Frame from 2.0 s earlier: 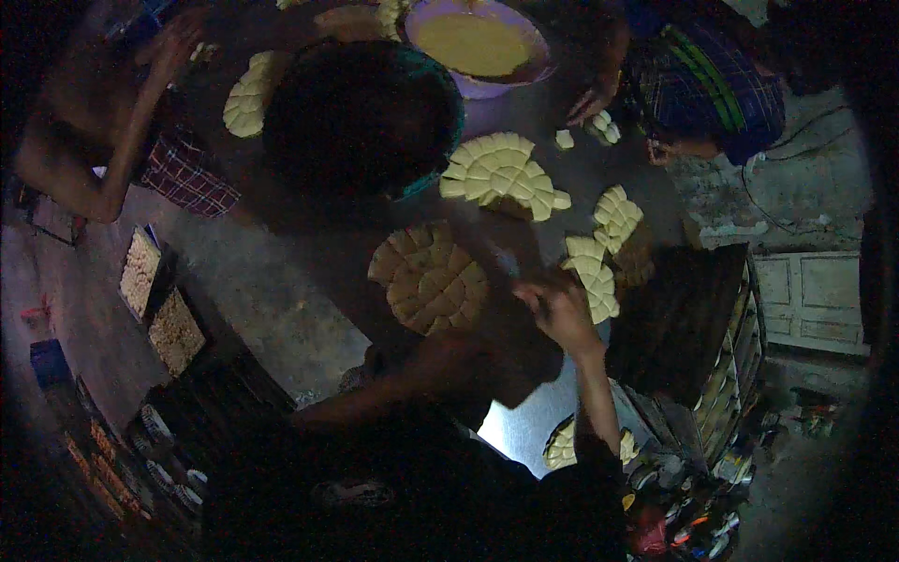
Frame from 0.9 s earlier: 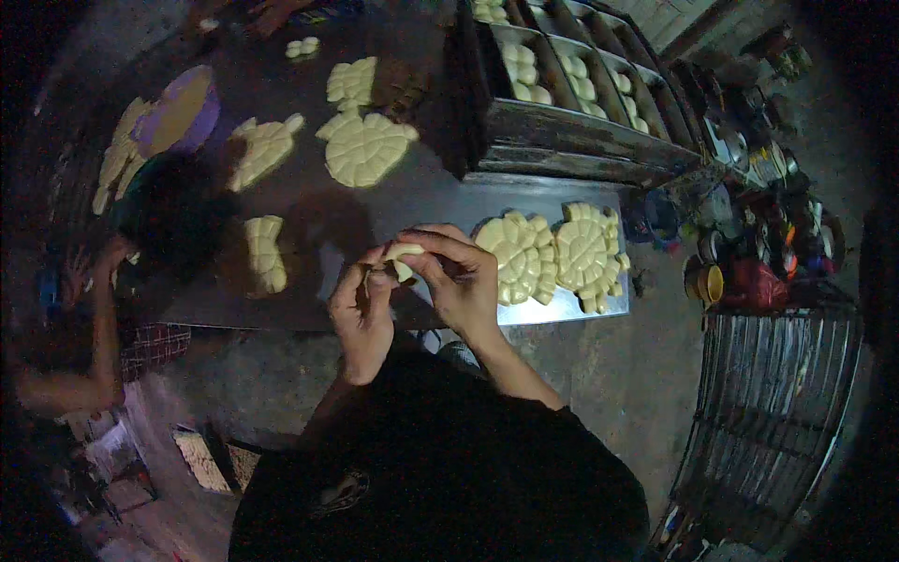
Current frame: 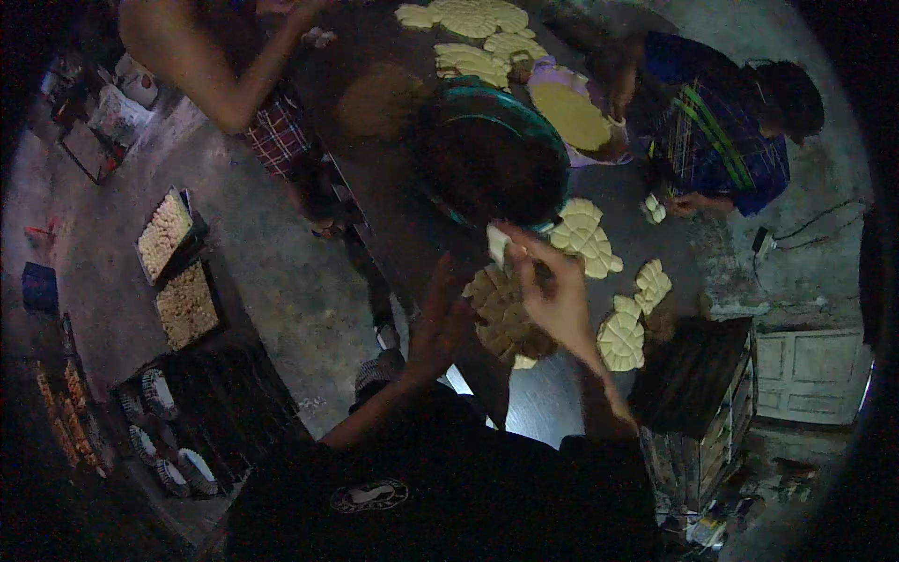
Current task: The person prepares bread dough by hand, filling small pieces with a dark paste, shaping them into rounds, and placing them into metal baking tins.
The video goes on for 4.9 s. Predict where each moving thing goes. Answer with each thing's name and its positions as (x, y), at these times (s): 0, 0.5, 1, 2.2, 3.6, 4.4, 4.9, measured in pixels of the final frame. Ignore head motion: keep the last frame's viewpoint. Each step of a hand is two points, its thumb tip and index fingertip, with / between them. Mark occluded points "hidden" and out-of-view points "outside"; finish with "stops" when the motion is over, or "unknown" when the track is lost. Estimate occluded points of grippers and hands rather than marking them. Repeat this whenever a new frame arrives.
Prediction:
small dough piece: (497, 244) (492, 222) (523, 307) (594, 493) (545, 383) stops
small dough piece: hidden hidden hidden hidden hidden (610, 456) (495, 296)
left hand: (461, 305)/(450, 266) (432, 283)/(435, 276) (485, 310)/(498, 302) (610, 482)/(615, 479) (534, 401)/(546, 391) (585, 501)/(616, 455) (490, 316)/(471, 247)
right hand: (519, 252)/(504, 229) (498, 213)/(495, 218) (541, 306)/(536, 276) (603, 504)/(614, 500) (609, 466)/(615, 466) (602, 454)/(629, 420) (532, 301)/(524, 249)

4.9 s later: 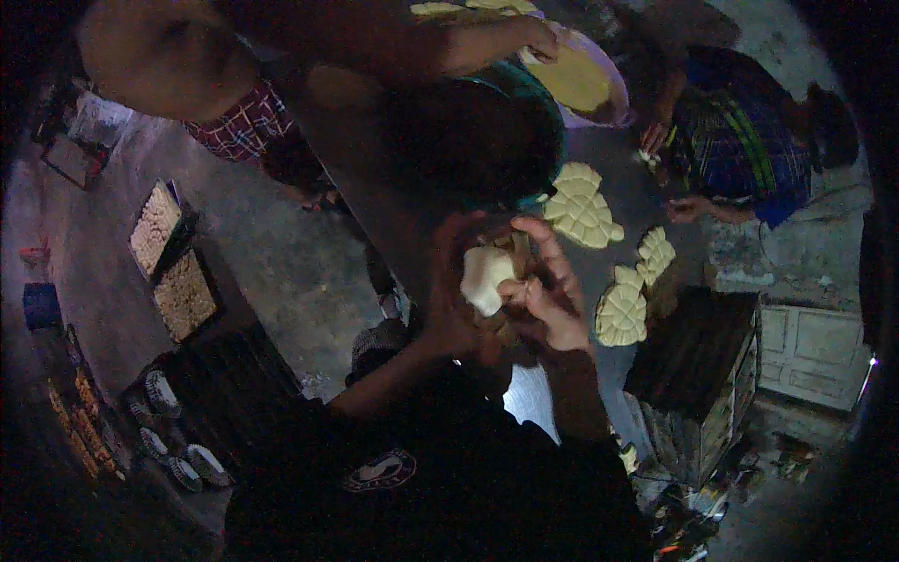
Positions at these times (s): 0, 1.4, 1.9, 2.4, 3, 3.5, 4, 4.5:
small dough piece: (486, 277) (629, 427) (624, 465) (614, 445) (628, 346) (555, 347) stops
left hand: (482, 298)/(459, 222) (617, 435)/(634, 406) (622, 459)/(629, 442) (607, 422)/(615, 419) (622, 323)/(622, 341) (570, 319)/(569, 322) (548, 363)/(575, 351) (598, 436)/(617, 425)
right hand: (525, 285)/(516, 225) (621, 438)/(636, 431) (619, 470)/(640, 460) (615, 447)/(628, 441) (608, 359)/(645, 332) (553, 352)/(563, 341) (615, 438)/(615, 441) (641, 449)/(648, 444)

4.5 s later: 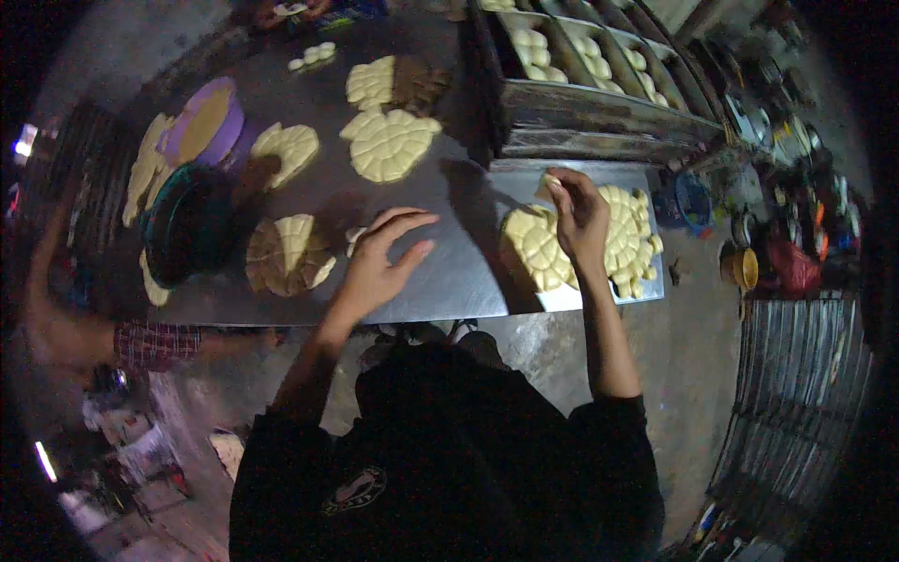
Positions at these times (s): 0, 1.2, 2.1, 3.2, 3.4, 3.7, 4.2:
small dough piece: (549, 184) (443, 219) stops
small dough piece: hidden (601, 220) (582, 192) (218, 240) (197, 246) (192, 255) (267, 247)
left hand: (429, 250)/(431, 218) (346, 184)/(344, 174) (517, 218)/(526, 184) (240, 293)/(243, 287) (230, 294)/(235, 290) (211, 274)/(217, 262) (272, 274)/(262, 231)
right hand: (553, 187)/(552, 174) (578, 228)/(582, 221) (581, 197)/(579, 174) (212, 252)/(213, 248) (195, 246)/(192, 244) (168, 252)/(170, 237) (296, 263)/(267, 249)

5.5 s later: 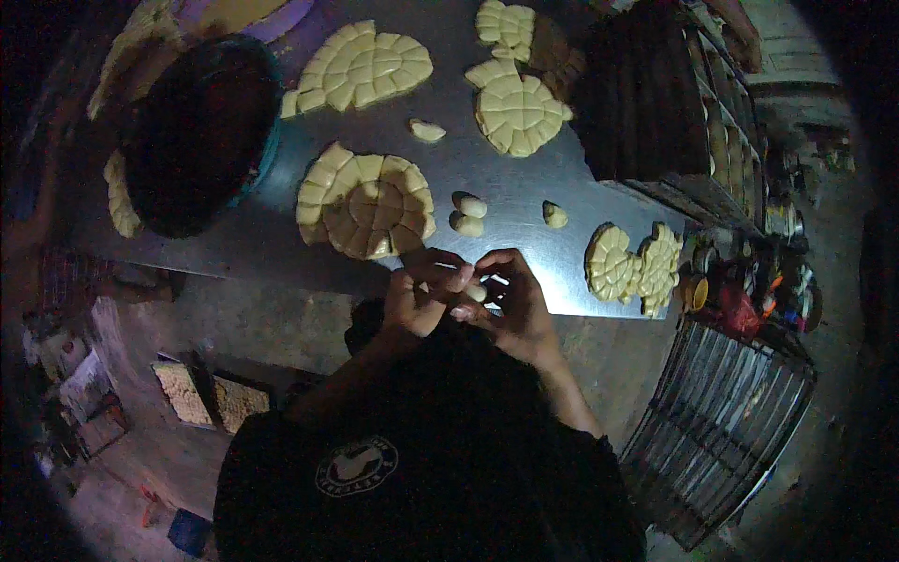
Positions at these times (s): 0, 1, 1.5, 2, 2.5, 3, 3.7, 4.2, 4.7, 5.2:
small dough piece: (555, 214) (557, 242) (426, 254) (260, 6) (318, 22) (516, 206) (652, 327) (545, 226) (500, 215) (491, 219)
small dough piece: (473, 291) hidden hidden hidden hidden hidden hidden hidden (487, 235) (487, 235)
left hand: (460, 279)/(468, 262) (557, 257)/(550, 233) (436, 303)/(354, 223) (202, 168)/(195, 151) (214, 166)/(219, 143) (454, 213)/(470, 176) (634, 293)/(643, 277) (507, 198)/(522, 171) (463, 172)/(466, 157) (413, 220)/(414, 196)
right hand: (456, 311)/(477, 267) (568, 259)/(574, 238) (385, 272)/(376, 166) (248, 6)/(257, 4) outside (547, 239)/(545, 184) (653, 332)/(670, 328) (534, 268)/(543, 199) (514, 211)/(521, 202) (472, 154)/(470, 138)

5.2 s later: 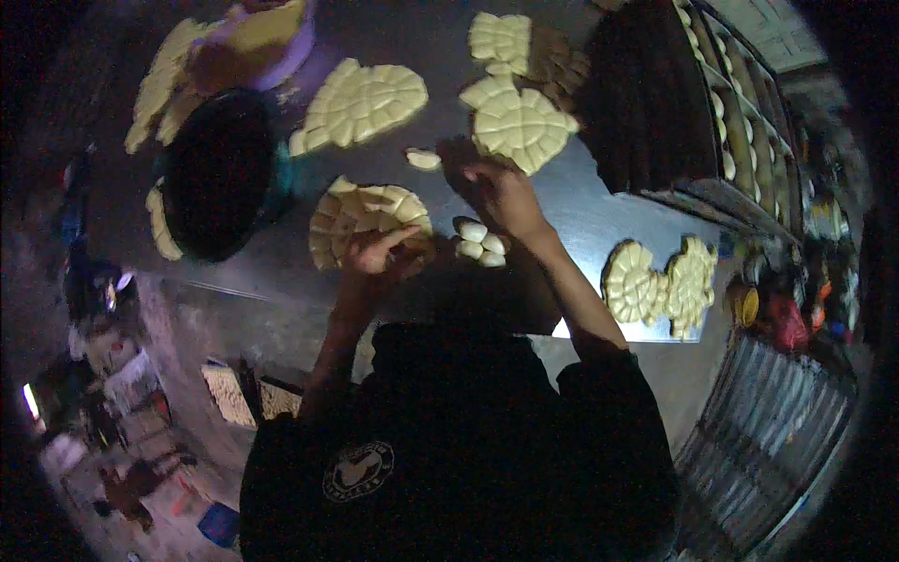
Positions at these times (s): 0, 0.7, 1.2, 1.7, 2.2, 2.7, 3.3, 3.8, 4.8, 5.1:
small dough piece: (423, 159) (354, 207) (200, 198) (257, 63) (244, 198) (416, 349) (489, 409) (394, 262) hidden hidden
left hand: (411, 249)/(412, 226) (335, 269)/(312, 230) (202, 205)/(197, 164) (215, 179)/(211, 157) (213, 207)/(247, 181) (427, 369)/(411, 306) (481, 383)/(497, 368) (362, 224)/(415, 222) (396, 246)/(395, 227) (336, 299)/(328, 280)
right hand: (472, 180)/(468, 164) (369, 201)/(346, 194) (196, 185)/(210, 132) (253, 65)/(252, 53) (255, 174)/(254, 146) (445, 362)/(434, 353) (516, 398)/(506, 407) (410, 295)/(401, 224) (433, 199)/(428, 171) (315, 134)/(294, 131)

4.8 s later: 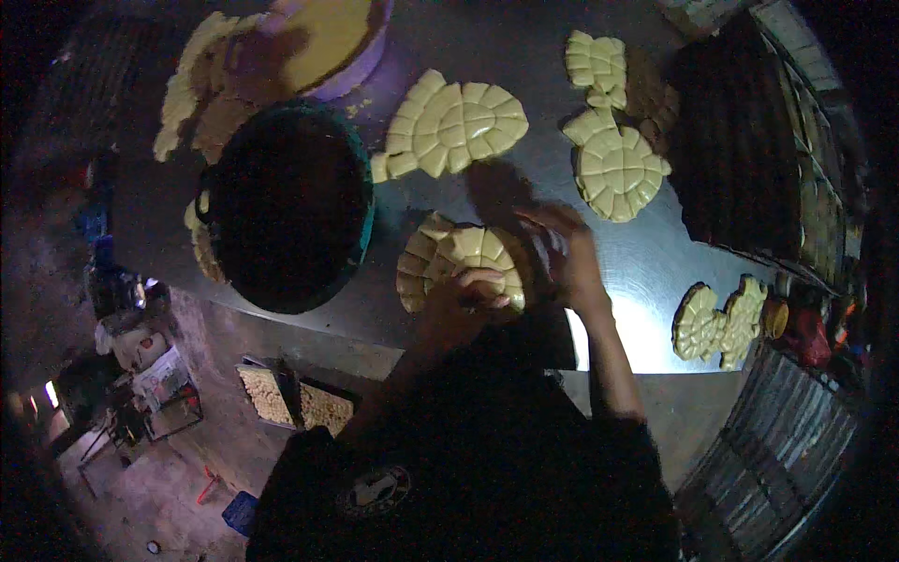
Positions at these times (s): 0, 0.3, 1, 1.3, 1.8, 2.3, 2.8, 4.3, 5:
small dough piece: (381, 167) (378, 166) (431, 266) (480, 358) (367, 162) (318, 74) (336, 268) (682, 469) (624, 302)
left hand: (498, 297)/(494, 274) (432, 351)/(422, 331) (600, 386)/(598, 372) (499, 306)/(492, 285) (298, 300)/(293, 289) (285, 305)/(282, 291) (336, 276)/(367, 234) (672, 433)/(686, 416) (581, 312)/(583, 269)
right hand: (532, 243)/(529, 213) (388, 156)/(362, 151) (581, 372)/(585, 351) (497, 344)/(470, 262) (377, 115)/(384, 113) (318, 71)/(329, 61) (347, 252)/(333, 190) (665, 482)/(690, 467) (629, 310)/(633, 295)

